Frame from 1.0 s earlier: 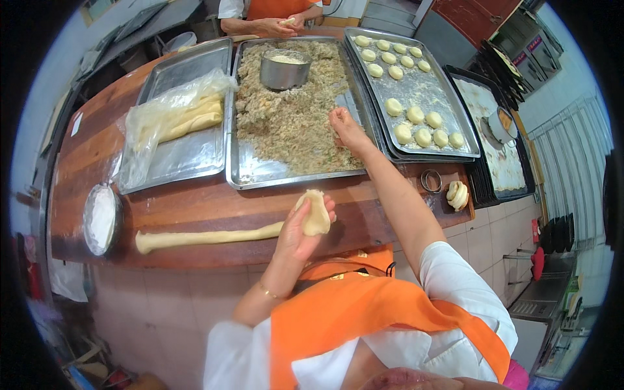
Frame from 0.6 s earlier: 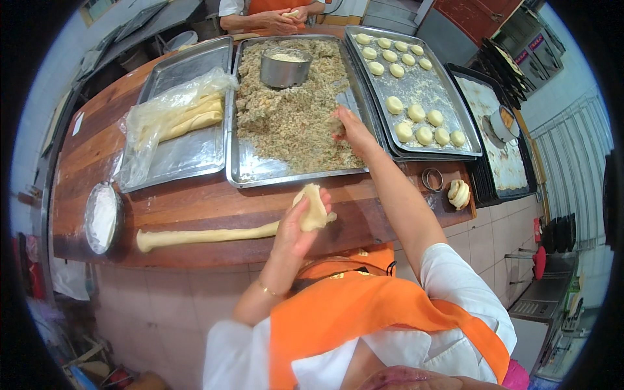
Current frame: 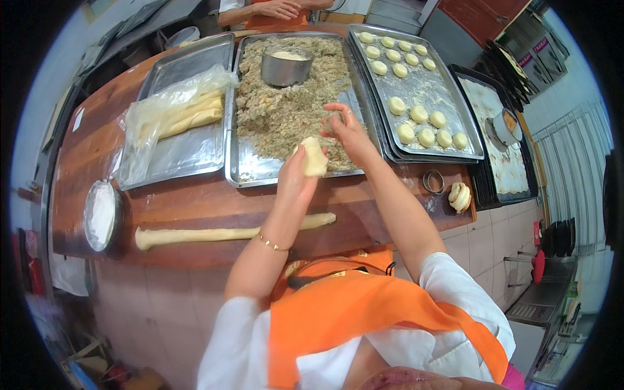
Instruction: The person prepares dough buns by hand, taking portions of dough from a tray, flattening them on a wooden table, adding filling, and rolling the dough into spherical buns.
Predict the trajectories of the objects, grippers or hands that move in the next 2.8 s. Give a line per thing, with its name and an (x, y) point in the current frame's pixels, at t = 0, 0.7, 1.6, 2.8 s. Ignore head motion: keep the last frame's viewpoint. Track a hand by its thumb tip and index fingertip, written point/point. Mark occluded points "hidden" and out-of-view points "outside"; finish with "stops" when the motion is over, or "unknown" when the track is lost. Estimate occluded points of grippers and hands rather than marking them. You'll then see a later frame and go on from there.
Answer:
flattened piece of dough: (313, 157) (299, 134) (311, 144) (323, 143)
left hand: (300, 145)/(311, 141) (299, 132)/(305, 129) (296, 125)/(308, 128) (304, 134)/(317, 123)
right hand: (332, 110)/(325, 113) (310, 149)/(310, 135) (310, 148)/(308, 123) (323, 138)/(315, 116)

